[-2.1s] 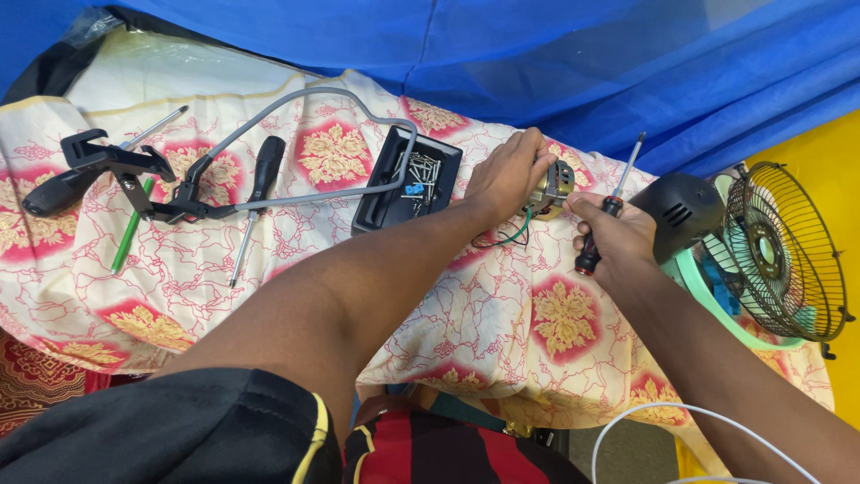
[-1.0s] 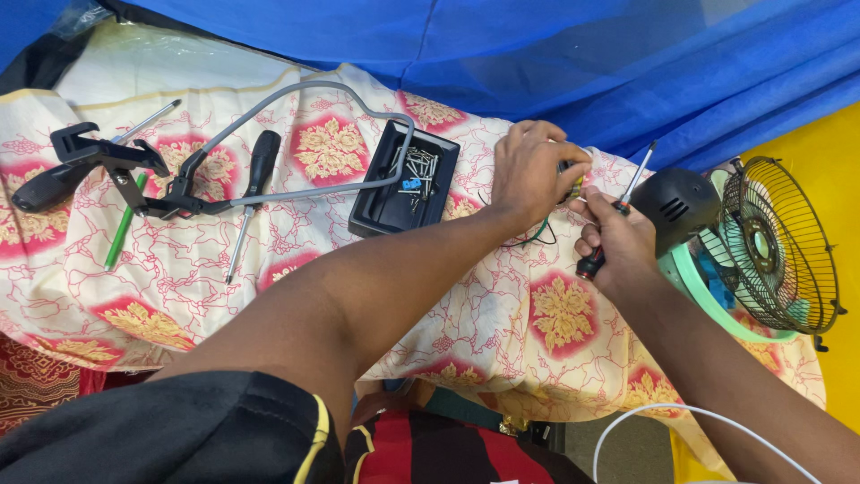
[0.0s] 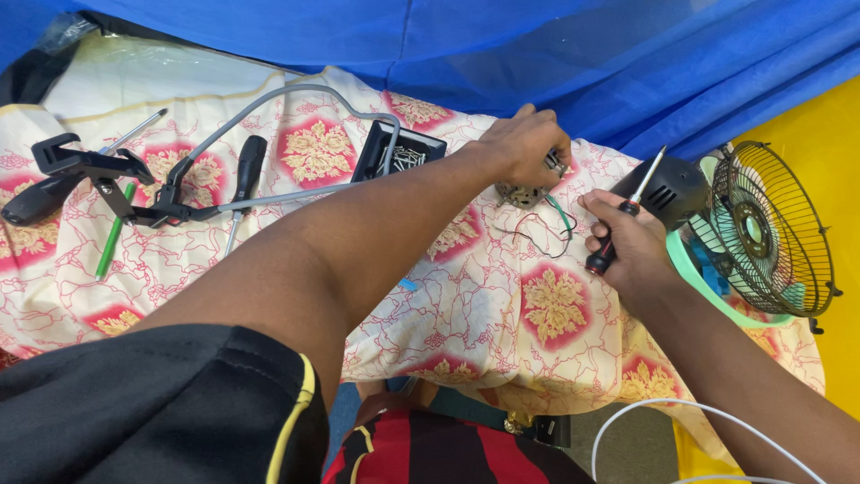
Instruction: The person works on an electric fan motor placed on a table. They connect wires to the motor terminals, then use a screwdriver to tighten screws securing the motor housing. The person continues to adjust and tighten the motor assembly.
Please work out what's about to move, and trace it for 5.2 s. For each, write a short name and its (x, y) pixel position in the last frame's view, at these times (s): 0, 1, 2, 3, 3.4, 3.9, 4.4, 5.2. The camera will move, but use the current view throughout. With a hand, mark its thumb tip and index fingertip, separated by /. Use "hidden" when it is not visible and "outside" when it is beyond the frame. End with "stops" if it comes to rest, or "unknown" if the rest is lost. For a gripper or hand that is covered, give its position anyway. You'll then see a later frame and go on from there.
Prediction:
screwdriver with black and red handle: (629, 207) (597, 177) (590, 181) (608, 192) (598, 200) (597, 201) (587, 199) (588, 172)
left hand: (552, 182)/(561, 167) (558, 166)/(549, 160) (561, 167)/(551, 161) (561, 169)/(548, 159) (552, 185)/(547, 174) (560, 175)/(549, 164) (560, 182)/(549, 168) (546, 149)/(536, 144)
right hand: (591, 200)/(595, 193) (568, 175)/(572, 185) (569, 179)/(571, 183) (586, 191)/(587, 197) (585, 205)/(586, 219) (579, 203)/(592, 201) (573, 206)/(584, 207) (557, 163)/(560, 168)

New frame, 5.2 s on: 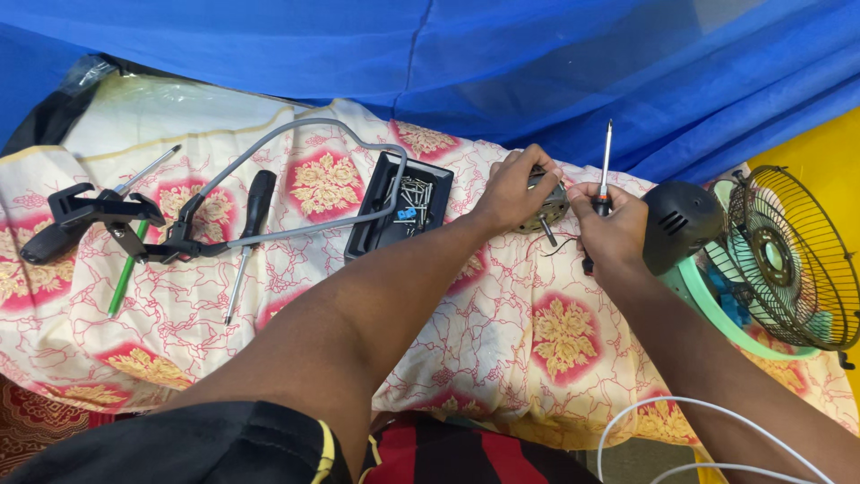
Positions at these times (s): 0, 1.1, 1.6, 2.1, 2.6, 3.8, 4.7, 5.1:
metal fan motor with wires: (544, 202) (545, 201) (546, 202) (545, 201) (532, 202) (527, 209) (529, 218) (528, 216)
screwdriver with black and red handle: (602, 199) (596, 191) (587, 194) (619, 202) (628, 209) (628, 253) (589, 237) (597, 246)
left hand: (558, 174)/(547, 169) (560, 172)/(551, 167) (562, 174)/(552, 168) (560, 172)/(551, 167) (553, 173)/(551, 175) (549, 175)/(545, 180) (559, 190)/(551, 188) (556, 193)/(548, 191)
right hand: (570, 190)/(573, 195) (571, 187)/(576, 192) (572, 190)/(581, 191) (599, 196)/(600, 201) (605, 206)/(602, 217) (604, 256)/(614, 254) (595, 249)/(592, 241) (594, 257)/(602, 246)

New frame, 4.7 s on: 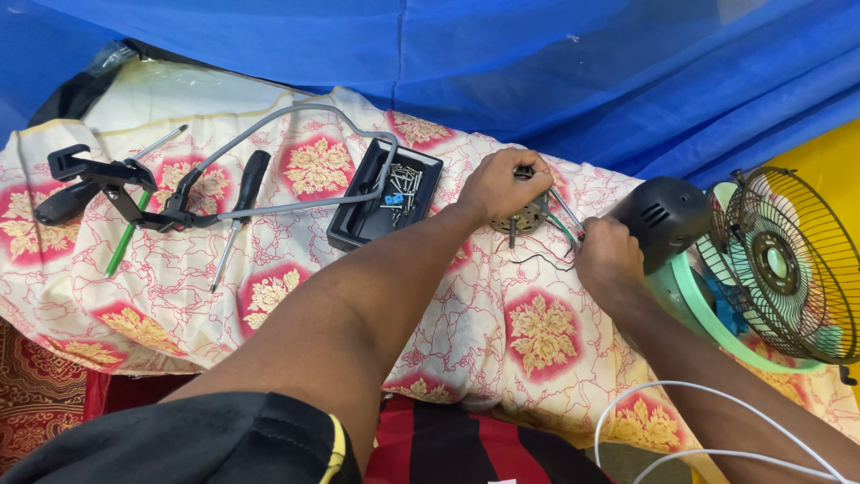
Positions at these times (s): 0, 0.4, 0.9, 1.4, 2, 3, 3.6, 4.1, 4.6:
screwdriver with black and red handle: (582, 231) (589, 241) (603, 216) (595, 198) (588, 184) (587, 188) (589, 195) stops
right hand: (586, 243)/(585, 236) (584, 252)/(594, 241) (569, 210)/(571, 212) (564, 198)/(564, 195) (560, 188)/(564, 197) (558, 195)/(562, 194) (557, 195)/(562, 198) (559, 198)/(561, 205) (558, 191)/(559, 194)

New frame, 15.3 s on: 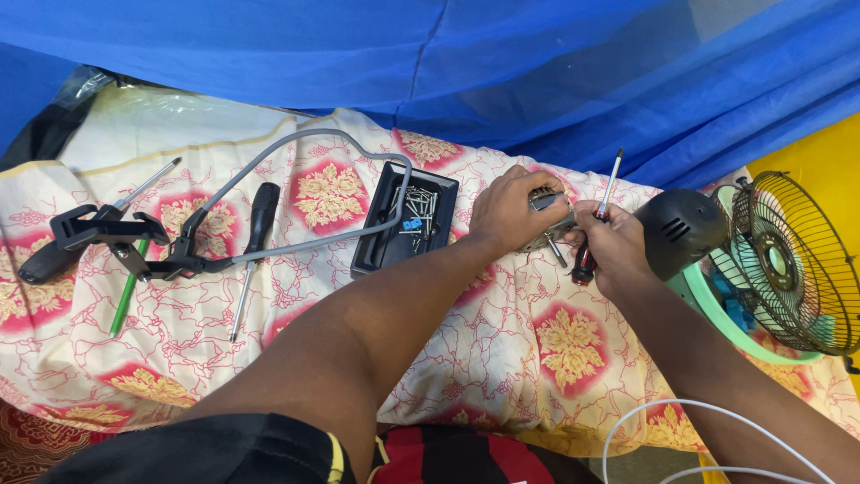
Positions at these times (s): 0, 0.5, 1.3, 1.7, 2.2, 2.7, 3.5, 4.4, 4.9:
metal fan motor with wires: (548, 219) (540, 223) (541, 205) (541, 197) (531, 205) stops
screwdriver with black and red handle: (601, 215) (596, 221) (599, 239) (591, 237) (602, 246) (601, 250) (601, 249) (608, 237) (608, 239)
left hand: (564, 205)/(557, 190) (560, 210)/(559, 193) (563, 239)/(522, 176) (538, 224)/(532, 154) (521, 208)/(536, 163) (520, 205)/(540, 166) stops
right hand: (579, 208)/(580, 208) (575, 213)/(576, 216) (581, 238)/(581, 238) (574, 245)/(574, 231) (601, 265)/(607, 243) (601, 267)/(604, 244) (602, 269)/(603, 246) (614, 254)/(617, 233) (617, 254)/(622, 233)

